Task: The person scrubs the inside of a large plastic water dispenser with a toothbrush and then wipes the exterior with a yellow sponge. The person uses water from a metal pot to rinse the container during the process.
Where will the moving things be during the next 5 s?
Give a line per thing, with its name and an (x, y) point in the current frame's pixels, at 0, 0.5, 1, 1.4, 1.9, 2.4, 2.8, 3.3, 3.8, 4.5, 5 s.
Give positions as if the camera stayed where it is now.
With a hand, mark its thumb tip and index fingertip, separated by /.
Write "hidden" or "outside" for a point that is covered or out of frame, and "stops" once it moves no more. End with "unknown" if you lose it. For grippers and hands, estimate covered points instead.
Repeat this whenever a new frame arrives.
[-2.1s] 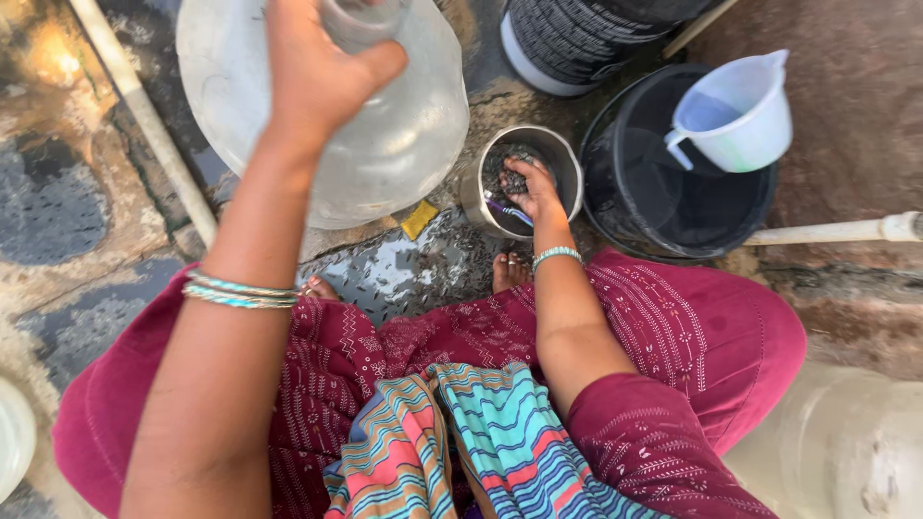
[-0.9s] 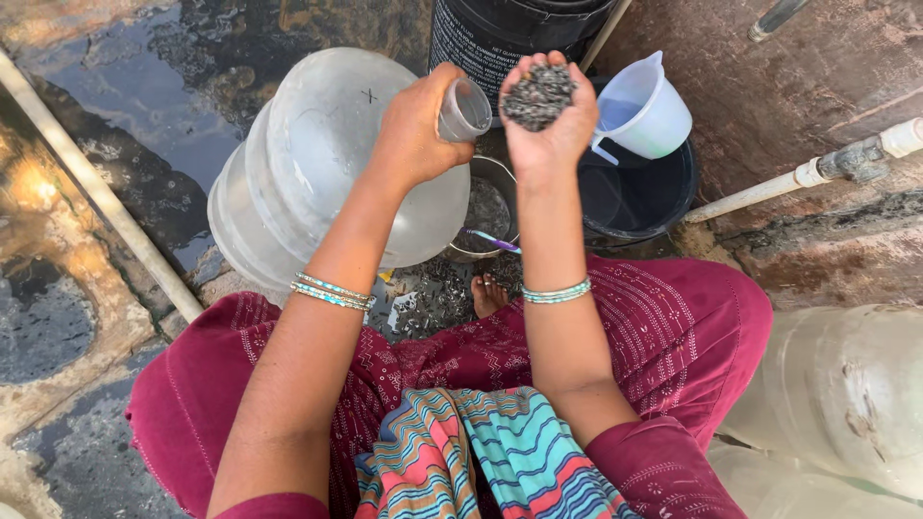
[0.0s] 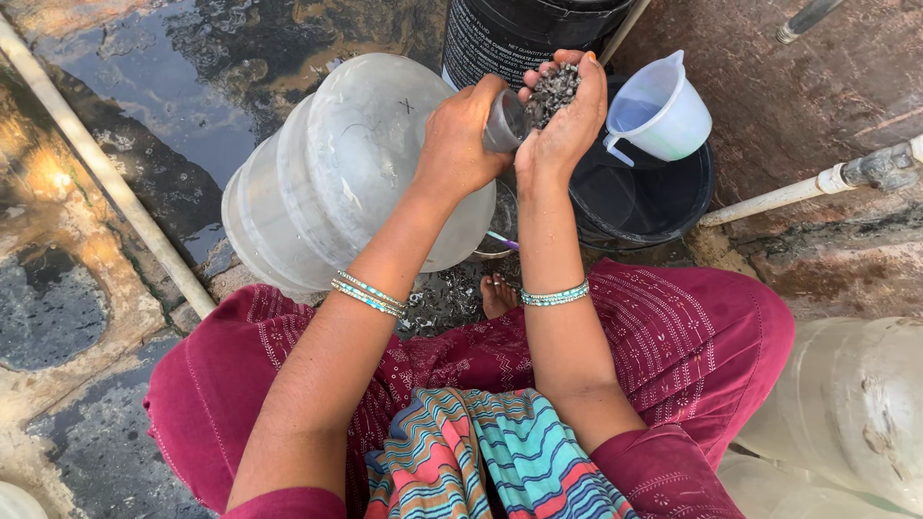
large translucent plastic water jug: (353, 176) (349, 177) (346, 179) (344, 179) (339, 180) (331, 179) (338, 181) (308, 197) (298, 243) (360, 230) (354, 224)
purple and teal toothbrush: (502, 241) (502, 241) (502, 241) (502, 241) (502, 241) (502, 241) (502, 241) (475, 239) (486, 188) (457, 232) (352, 212)
handful of dark gravel: (552, 94) (542, 99) (539, 105) (541, 111) (563, 90) hidden hidden hidden hidden hidden hidden
left hand: (511, 153)/(502, 95) (512, 152)/(504, 96) (511, 152)/(500, 95) (510, 152)/(497, 95) (496, 158)/(487, 95) (412, 142)/(388, 98) (421, 165)/(411, 92) (403, 151)/(388, 89) (338, 173)/(290, 112) (404, 191)/(376, 133) (388, 153)/(397, 131)
right hand: (594, 61)/(566, 64) (573, 73)/(557, 63) (603, 62)/(542, 67) (607, 60)/(542, 78) (614, 41)/(583, 63) (493, 180)/(495, 181) (476, 198)/(490, 209) (504, 218)/(519, 216) (521, 96)/(524, 83) (467, 110)/(472, 87) (379, 116)/(376, 85)

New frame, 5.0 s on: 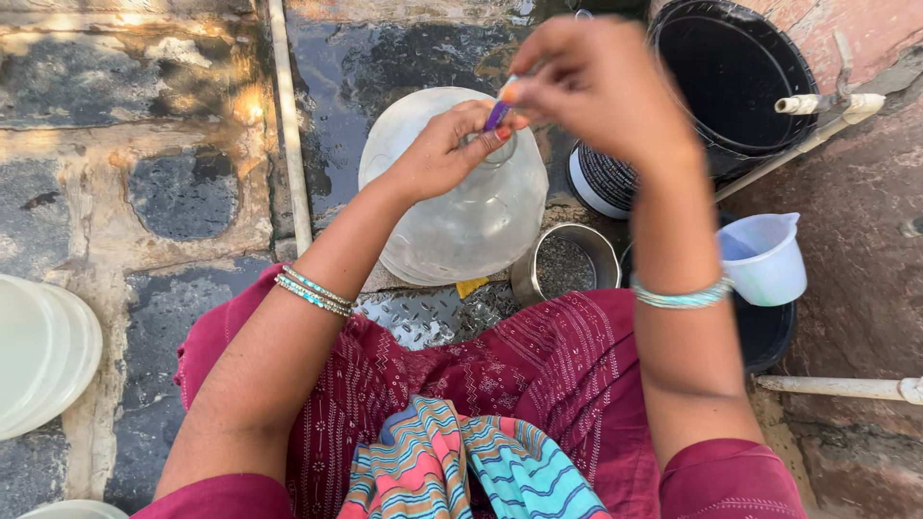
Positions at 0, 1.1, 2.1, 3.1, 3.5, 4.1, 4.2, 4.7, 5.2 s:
purple and teal toothbrush: (500, 108) (499, 109) (550, 102) (546, 106) (485, 111) (484, 110) (530, 106) (484, 134) (489, 139)
left hand: (507, 137)/(520, 125) (506, 145)/(510, 101) (502, 171)/(508, 118) (498, 181)/(510, 126) (494, 176)/(504, 114) (487, 177)/(499, 117) (485, 181)/(500, 127) (486, 191)/(510, 113) (495, 202)/(523, 150)
right hand: (522, 91)/(529, 69) (507, 99)/(509, 105) (590, 45)/(575, 66) (598, 59)/(581, 65) (510, 67)/(502, 83) (534, 66)/(518, 76) (593, 46)/(573, 65) (486, 109)/(491, 121) (487, 89)/(494, 118)

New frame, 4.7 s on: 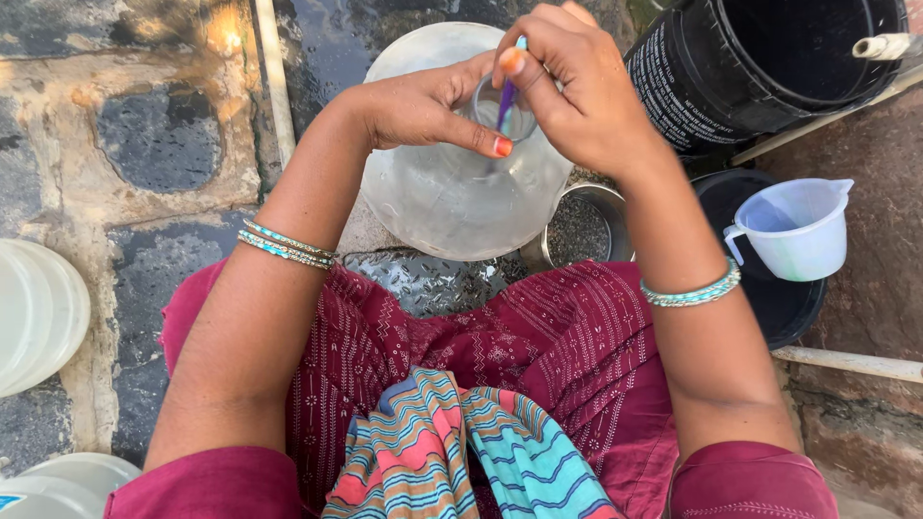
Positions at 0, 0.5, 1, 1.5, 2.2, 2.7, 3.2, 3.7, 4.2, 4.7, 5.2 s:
large translucent plastic water jug: (466, 144) (477, 148) (478, 150) (470, 141) (477, 144) (476, 145) (486, 148) (486, 147) (473, 140) (481, 150) (485, 148)
purple and teal toothbrush: (508, 92) (514, 98) (517, 102) (507, 89) (515, 90) (527, 89) (549, 99) (583, 88) (508, 90) (590, 79) (556, 90)
left hand: (505, 159)/(537, 64) (515, 171)/(550, 109) (502, 169)/(547, 96) (505, 157)/(521, 53) (476, 163)/(535, 71) (472, 165)/(529, 95) (476, 175)/(535, 106) (494, 178)/(531, 103) (523, 132)/(512, 58) (501, 171)/(537, 103) (497, 168)/(537, 99)
right hand: (511, 59)/(515, 73) (514, 32)/(519, 70) (530, 45)/(524, 79) (515, 48)/(516, 72) (528, 24)/(523, 56) (555, 24)/(551, 64) (570, 46)/(566, 82) (616, 30)/(591, 63) (511, 48)/(512, 71) (667, 13)/(615, 42) (618, 14)/(583, 54)

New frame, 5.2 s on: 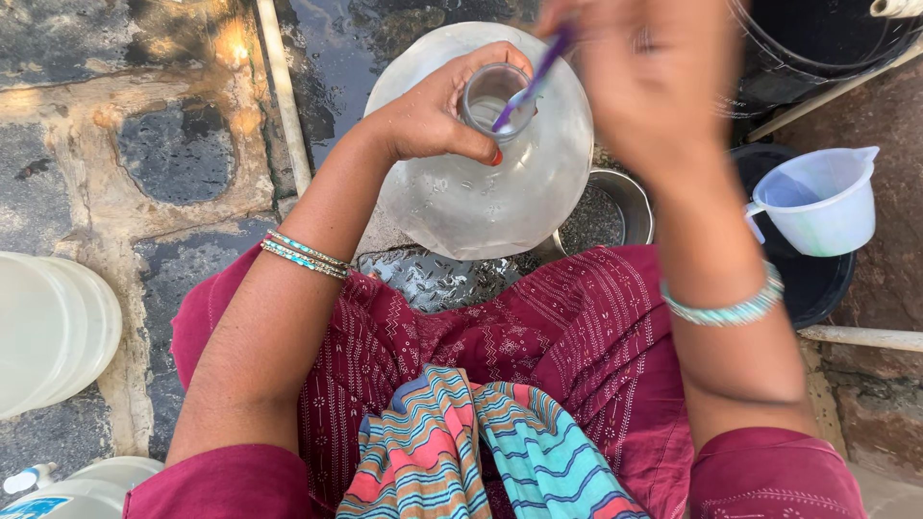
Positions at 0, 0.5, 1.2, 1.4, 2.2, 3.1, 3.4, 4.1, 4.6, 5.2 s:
purple and teal toothbrush: (537, 78) (523, 80) (571, 84) (529, 95) (487, 106) (528, 76) (528, 76) (507, 93) (533, 80) (529, 85)
left hand: (492, 162)/(528, 89) (496, 163)/(535, 67) (496, 169)/(533, 97) (497, 163)/(533, 72) (481, 169)/(510, 90) (468, 162)/(517, 94) (467, 161)/(519, 94) (469, 163)/(521, 84) (470, 164)/(520, 95) (470, 166)/(521, 95)
right hand: outside/(562, 39) (545, 7)/(530, 43) (596, 28)/(574, 69) (540, 44)/(537, 68) (479, 63)/(500, 80) (534, 14)/(534, 52) (528, 24)/(530, 64) (510, 29)/(514, 57) (570, 22)/(547, 48) (533, 36)/(531, 67)

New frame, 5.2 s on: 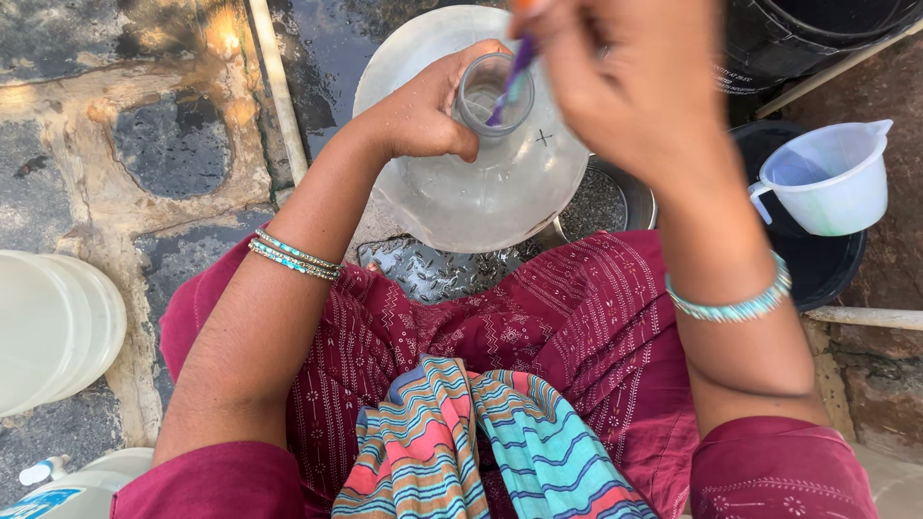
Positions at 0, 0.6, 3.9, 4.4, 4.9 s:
large translucent plastic water jug: (472, 131) (489, 143) (495, 135) stops
purple and teal toothbrush: (519, 69) (518, 117) (524, 60) (538, 51) (526, 61)
left hand: (465, 156)/(516, 80) (493, 175)/(520, 125) (512, 148)/(509, 44) (508, 149)/(512, 68) (517, 155)/(510, 59)
right hand: (521, 16)/(521, 50) (505, 75)/(518, 84) (550, 5)/(544, 25) (587, 5)/(567, 23) (530, 9)/(516, 40)

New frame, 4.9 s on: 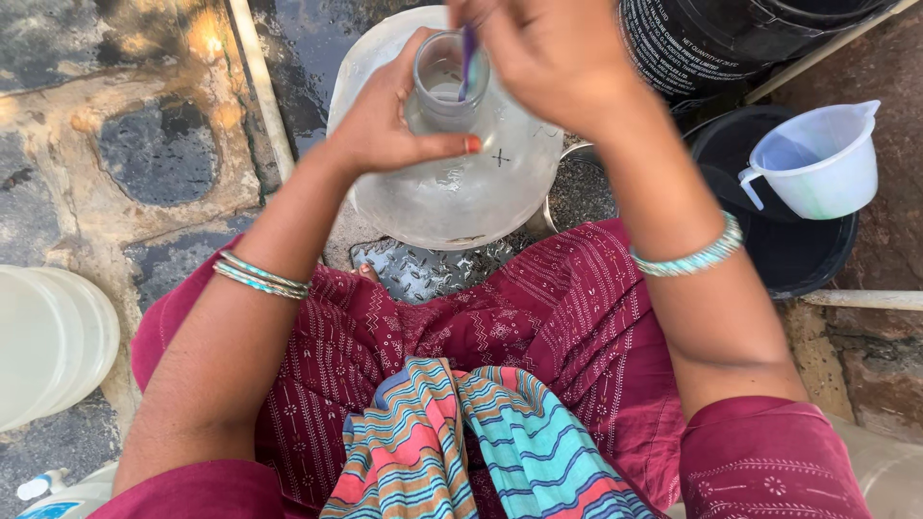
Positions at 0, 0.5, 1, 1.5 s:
large translucent plastic water jug: (446, 130) (423, 134) (439, 147) (431, 147)
purple and teal toothbrush: (469, 52) (426, 58) (443, 82) (458, 52)
left hand: (474, 150)/(458, 51) (443, 141)/(434, 2) (440, 151)/(470, 68) (438, 144)/(465, 22)
right hand: outside/(458, 31) (427, 26)/(424, 31) (442, 56)/(445, 53) outside/(463, 12)

